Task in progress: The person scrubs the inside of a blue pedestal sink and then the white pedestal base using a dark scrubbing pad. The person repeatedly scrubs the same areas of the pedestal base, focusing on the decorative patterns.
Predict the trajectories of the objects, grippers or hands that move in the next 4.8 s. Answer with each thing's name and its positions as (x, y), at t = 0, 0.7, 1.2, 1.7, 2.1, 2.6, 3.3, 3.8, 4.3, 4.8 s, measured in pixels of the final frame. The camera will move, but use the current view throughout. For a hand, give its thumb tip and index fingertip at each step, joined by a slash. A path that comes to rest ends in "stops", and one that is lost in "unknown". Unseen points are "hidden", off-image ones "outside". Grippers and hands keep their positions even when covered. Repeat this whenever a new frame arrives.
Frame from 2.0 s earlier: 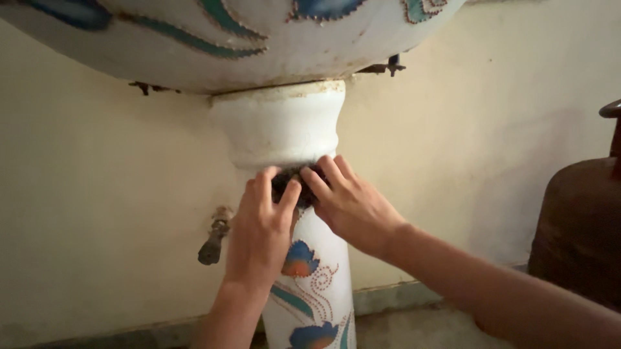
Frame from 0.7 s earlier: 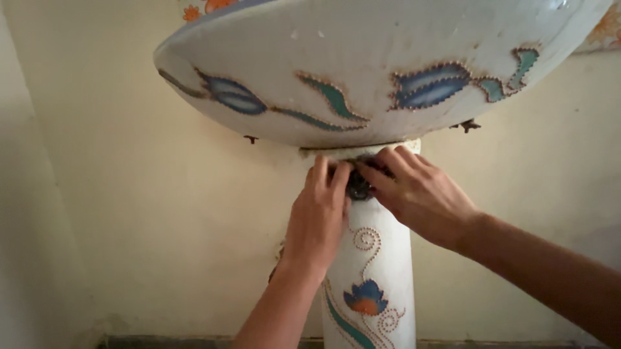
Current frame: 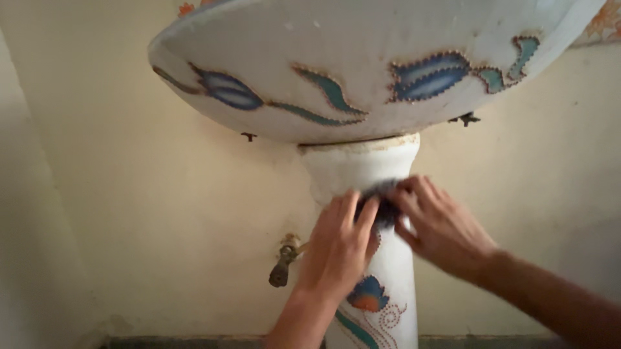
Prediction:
dark steel wool scrubbing pad: (382, 204) (413, 287) (401, 242) (417, 282) (417, 198) (420, 302) (396, 218) (399, 211) (411, 239) (410, 285)
left hand: (373, 233)/(369, 199) (389, 289)/(398, 274) (386, 245)/(398, 232) (388, 277)/(397, 274) (399, 198)/(402, 197) (402, 295)/(404, 293) (372, 220)/(387, 207) (378, 219)/(390, 204) (404, 226)/(408, 219) (402, 272)/(406, 260)
right hand: (396, 224)/(390, 192) (401, 306)/(406, 273) (404, 246)/(399, 226) (412, 283)/(406, 266) (412, 199)/(411, 181) (407, 299)/(407, 284) (398, 228)/(403, 203) (406, 218)/(404, 193) (420, 243)/(413, 229) (408, 289)/(412, 268)

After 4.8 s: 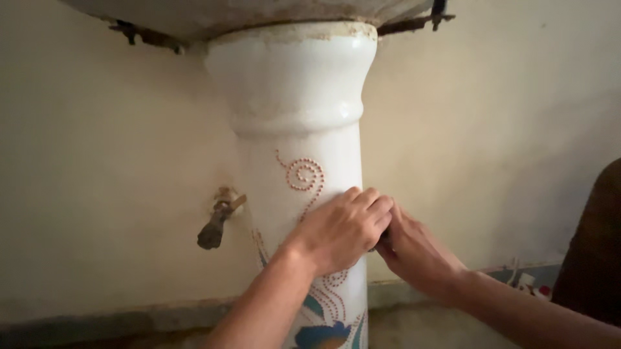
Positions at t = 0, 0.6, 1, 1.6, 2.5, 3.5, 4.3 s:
dark steel wool scrubbing pad: (381, 238) (233, 99) (229, 206) (231, 180) (248, 161) (261, 180) (236, 105)
left hand: (373, 223)/(378, 209) (215, 119)/(205, 77) (217, 205)/(220, 183) (241, 188)/(223, 140) (235, 180)/(225, 143) (254, 205)/(228, 161) (242, 127)/(214, 89)
right hand: (377, 242)/(382, 218) (254, 121)/(237, 68) (252, 207)/(247, 180) (245, 189)/(217, 142) (286, 172)/(228, 142) (292, 195)/(239, 161) (283, 116)/(227, 82)

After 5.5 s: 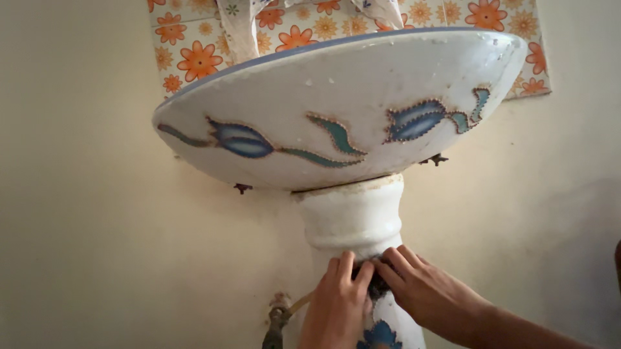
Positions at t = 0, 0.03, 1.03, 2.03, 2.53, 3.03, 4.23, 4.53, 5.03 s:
dark steel wool scrubbing pad: (375, 276) (376, 277) (389, 252) (367, 327) (320, 239) (337, 324) (347, 342) (348, 299) (332, 328)
left hand: (365, 294)/(367, 261) (367, 294)/(368, 263) (370, 243)/(377, 233) (356, 309)/(367, 287) (312, 250)/(308, 223) (338, 333)/(322, 300) outside/(334, 318) (343, 314)/(331, 289) (336, 340)/(323, 314)
right hand: (399, 292)/(378, 261) (399, 292)/(380, 262) (398, 261)/(399, 246) (369, 341)/(375, 299) (345, 247)/(334, 221) outside/(351, 319) outside/(359, 336) (370, 303)/(339, 280) (363, 343)/(340, 312)

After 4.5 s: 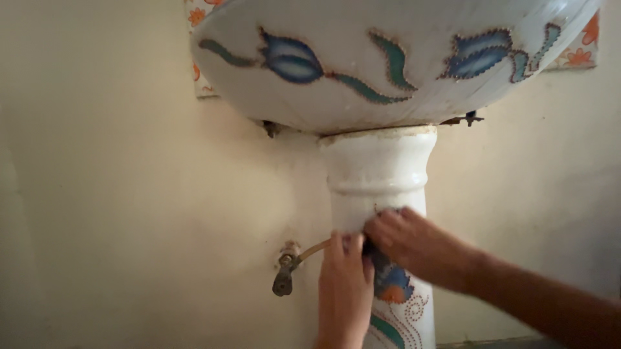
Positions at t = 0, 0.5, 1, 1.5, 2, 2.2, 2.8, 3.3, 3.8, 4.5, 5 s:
dark steel wool scrubbing pad: (375, 247) (354, 274) (387, 234) (359, 293) (371, 288) (382, 295) (376, 267) (382, 301) (385, 309) (388, 314) (384, 301)
left hand: (368, 261)/(357, 237) (356, 287)/(345, 262) (382, 256)/(367, 234) (366, 304)/(348, 277) (378, 299)/(360, 275) (383, 317)/(371, 290) (375, 285)/(360, 260) (394, 326)/(380, 294) (383, 324)/(383, 298) (381, 333)/(381, 302) (382, 319)/(373, 286)
right hand: (396, 252)/(367, 229) (384, 289)/(364, 260) (412, 247)/(378, 217) (391, 300)/(367, 277) (389, 300)/(369, 266) (408, 314)/(384, 283) (392, 295)/(372, 254) (416, 323)/(391, 293) (416, 331)/(398, 300) (412, 344)/(397, 303) (394, 326)/(384, 296)

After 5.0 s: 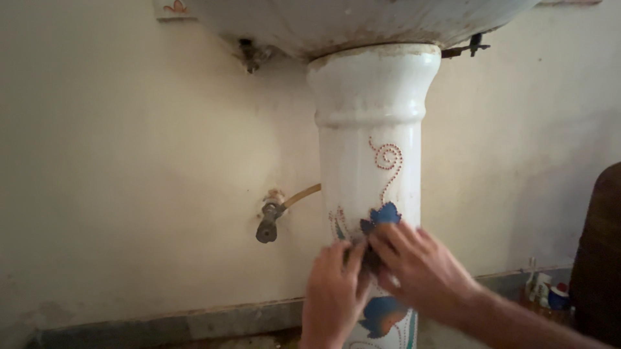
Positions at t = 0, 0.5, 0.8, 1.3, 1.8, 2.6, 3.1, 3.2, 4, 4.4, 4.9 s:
dark steel wool scrubbing pad: (369, 254) (348, 217) (348, 182) (349, 169) (359, 153) (421, 149) (414, 186) (414, 185) (389, 213) (387, 210) (399, 191)
left hand: (367, 272)/(359, 238) (343, 232)/(333, 202) (355, 216)/(332, 177) (358, 209)/(337, 162) (353, 185)/(346, 141) (404, 143)/(418, 130) (403, 177)/(422, 161) (408, 171)/(426, 156) (424, 149)/(432, 141) (417, 158)/(436, 145) (410, 156)/(426, 147)
right hand: (378, 279)/(369, 249) (360, 236)/(347, 201) (377, 189)/(340, 162) (377, 182)/(348, 147) (384, 169)/(368, 141) (427, 156)/(429, 140) (411, 199)/(418, 177) (407, 197)/(418, 176) (399, 224)/(396, 205) (387, 224)/(399, 192) (411, 187)/(396, 181)

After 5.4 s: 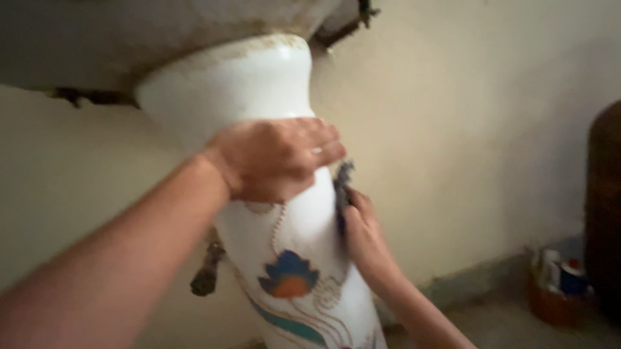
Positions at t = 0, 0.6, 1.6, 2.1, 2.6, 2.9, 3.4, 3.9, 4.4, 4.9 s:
dark steel wool scrubbing pad: (343, 197) (346, 220) (351, 234) (315, 224) (367, 277) (353, 243) (342, 219) (365, 263) (326, 229) (361, 259)
right hand: (351, 206)/(346, 188) (357, 224)/(351, 208) (361, 246)/(355, 229) (315, 254)/(323, 196) (369, 272)/(346, 280) (364, 243)/(349, 241) (353, 232)/(348, 208) (371, 264)/(360, 254) (312, 258)/(329, 210) (370, 262)/(365, 279)

